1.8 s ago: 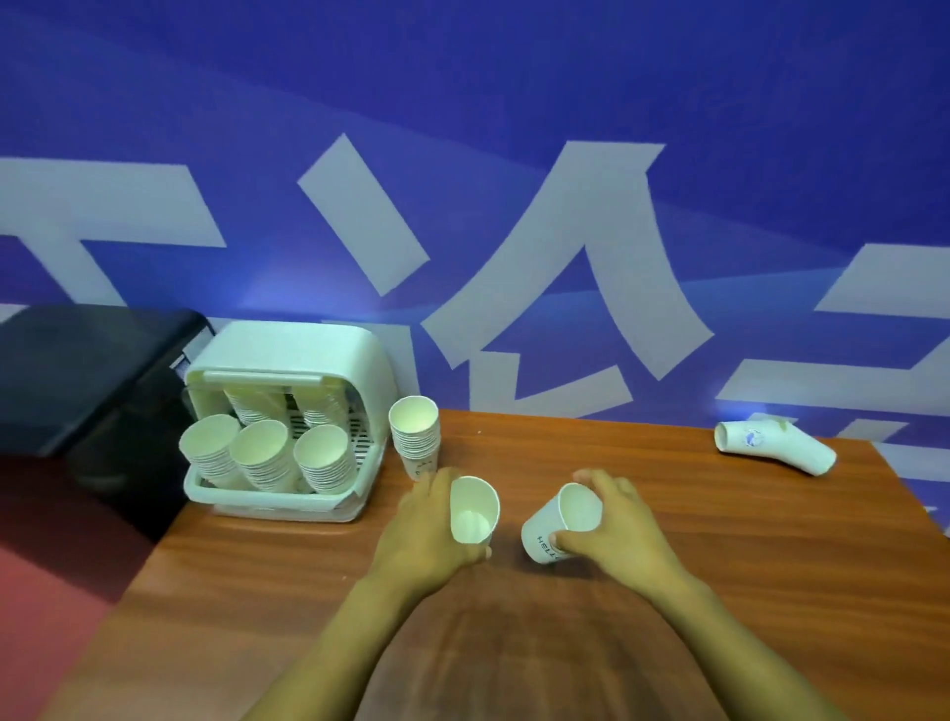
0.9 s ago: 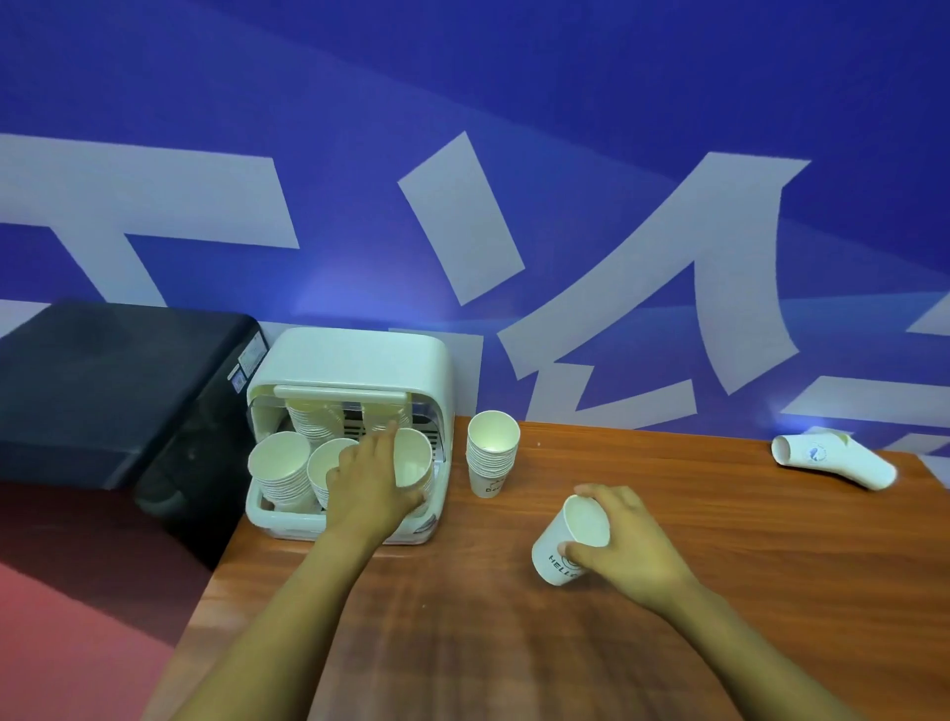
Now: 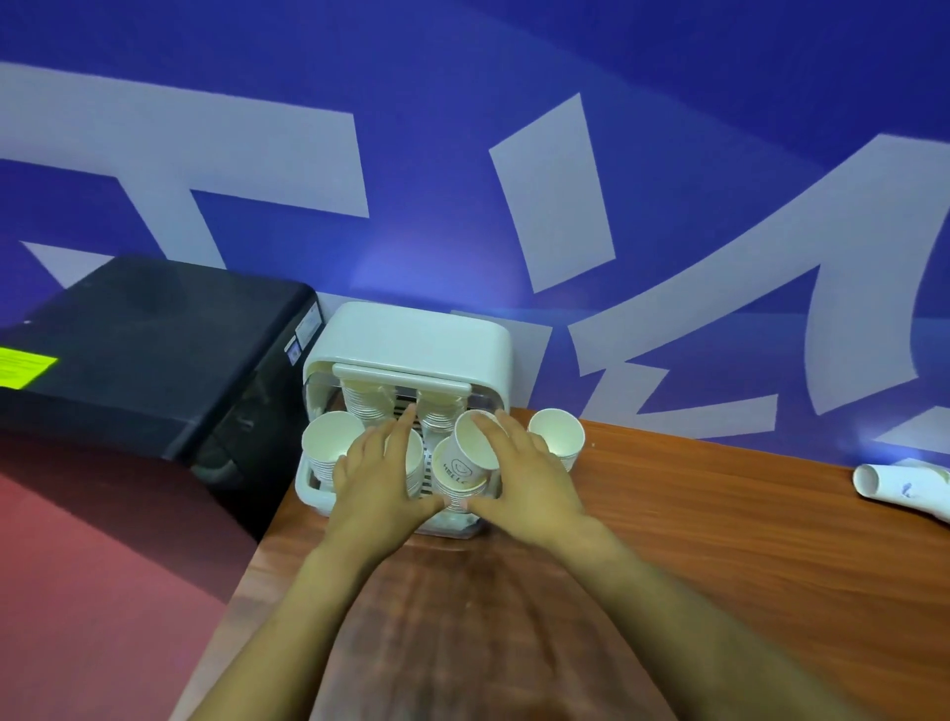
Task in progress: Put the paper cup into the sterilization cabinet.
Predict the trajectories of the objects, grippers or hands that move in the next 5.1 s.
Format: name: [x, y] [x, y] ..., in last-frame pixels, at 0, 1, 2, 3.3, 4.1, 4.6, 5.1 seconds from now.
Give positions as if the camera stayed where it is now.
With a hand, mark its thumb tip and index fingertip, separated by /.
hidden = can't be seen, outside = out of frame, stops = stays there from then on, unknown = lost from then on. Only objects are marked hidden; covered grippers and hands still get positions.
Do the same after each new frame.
white paper cup with blue logo: [888, 483] [888, 483] [916, 487] [753, 554] [364, 430] [325, 407] [333, 430]
white paper cup with blue logo: [937, 497] [937, 497] outside [865, 560] [528, 496] [443, 457] [391, 419]
left hand: [450, 489]/[407, 399] [782, 556]/[756, 476] [921, 502]/[913, 458] [777, 592]/[743, 495] [377, 469]/[352, 390] [330, 439]/[314, 374] [349, 465]/[306, 387]
right hand: [466, 498]/[473, 409] [813, 570]/[799, 518] outside [863, 606]/[886, 519] [507, 531]/[539, 444] [434, 489]/[449, 411] [375, 451]/[406, 380]

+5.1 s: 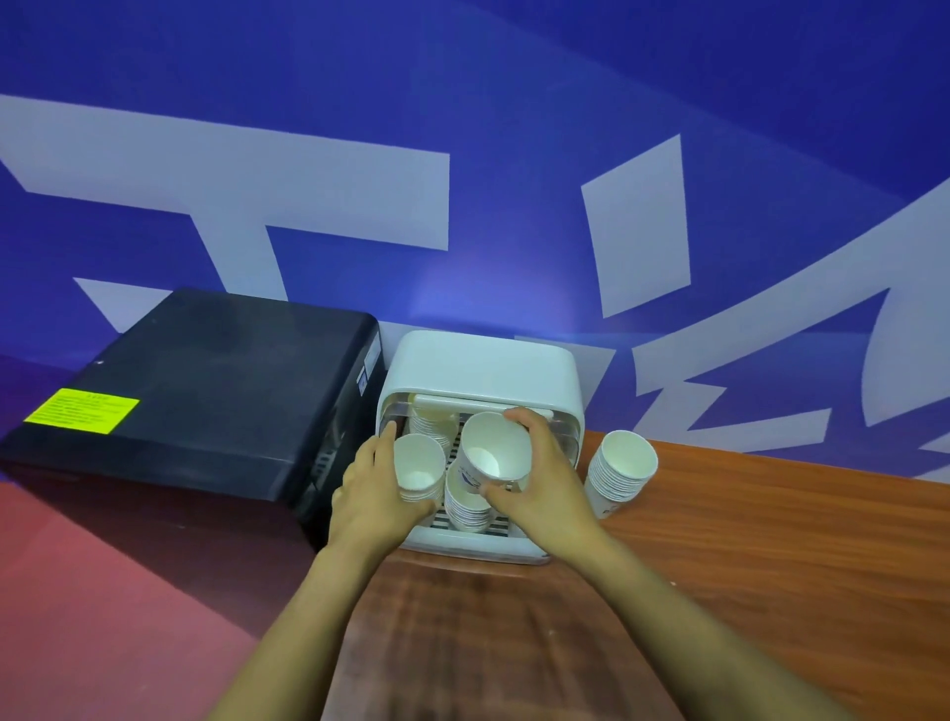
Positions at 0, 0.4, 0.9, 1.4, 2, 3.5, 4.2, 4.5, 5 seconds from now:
white paper cup with blue logo: [493, 452] [475, 481] [476, 481] hidden hidden hidden hidden hidden hidden
stack of white paper cups: [619, 473] [619, 473] [619, 473] [619, 473] [619, 473] [619, 473] [648, 496] [603, 499] [555, 489]
stack of white paper cups: [542, 496] [542, 496] [542, 496] [543, 493] [523, 466] [544, 451] stops
stack of white paper cups: [420, 480] [420, 480] [420, 480] [414, 470] [409, 461] stops
left hand: [443, 499]/[390, 421] [428, 509]/[379, 424] [453, 534]/[395, 452] [443, 501]/[395, 446] [475, 512]/[468, 465] [636, 508]/[623, 458] [624, 536]/[636, 473] [572, 539]/[591, 471] [550, 517]/[546, 464]
right hand: [479, 485]/[503, 413] [473, 516]/[491, 445] [553, 531]/[572, 464] [524, 522]/[559, 481] [509, 471]/[540, 456] [649, 499]/[677, 458] [627, 520]/[656, 474] [594, 506]/[618, 467] [543, 499]/[569, 457]

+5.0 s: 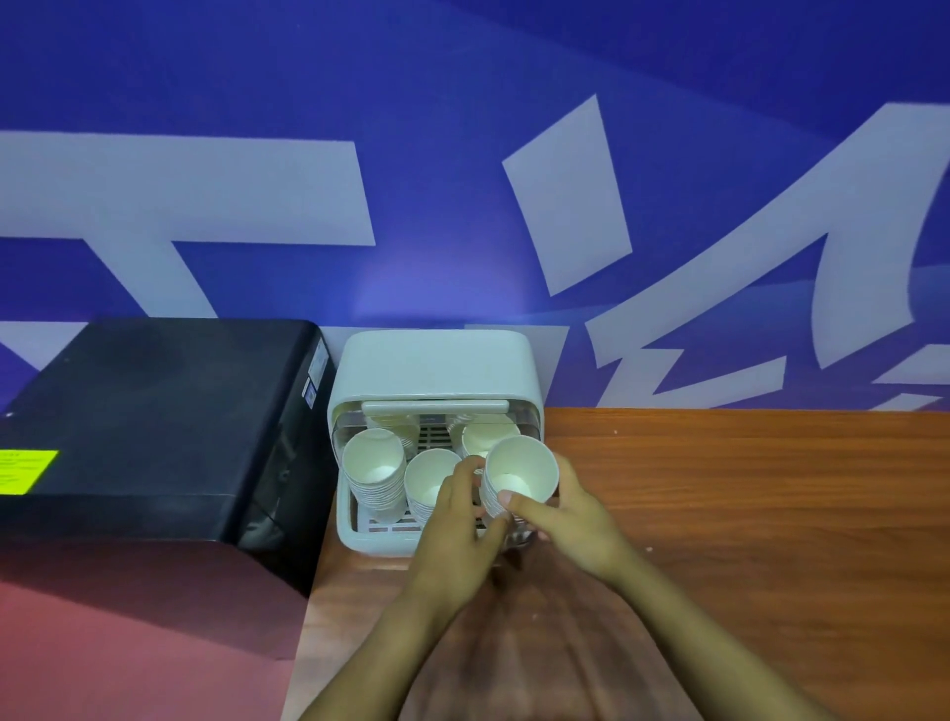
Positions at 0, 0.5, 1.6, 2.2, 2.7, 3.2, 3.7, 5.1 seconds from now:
stack of white paper cups: [517, 480] [530, 481] [492, 505] [487, 503] [486, 499] [480, 484] [487, 457] [479, 473]
stack of white paper cups: [430, 482] hidden [450, 463] [442, 441] [439, 444] [440, 465] [437, 468] [436, 473]
stack of white paper cups: [376, 473] [376, 473] [376, 473] [376, 473] [376, 473] [354, 465] [356, 459] hidden
clear cabinet lid with white handle: [435, 407] [435, 407] [435, 407] [435, 407] [435, 407] [435, 407] [435, 407] [439, 428]
left hand: [511, 512]/[501, 459] [465, 468]/[470, 440] [461, 457]/[464, 432] [470, 458]/[461, 446] [461, 463]/[459, 438] [436, 489]/[452, 427] [435, 508]/[429, 438] [394, 453]/[407, 431]
right hand: [502, 494]/[527, 446] [519, 498]/[546, 451] [503, 507]/[520, 477] [482, 481]/[492, 467] [480, 466]/[484, 426] [468, 509]/[489, 442] [495, 473]/[500, 425] [485, 441]/[475, 418]

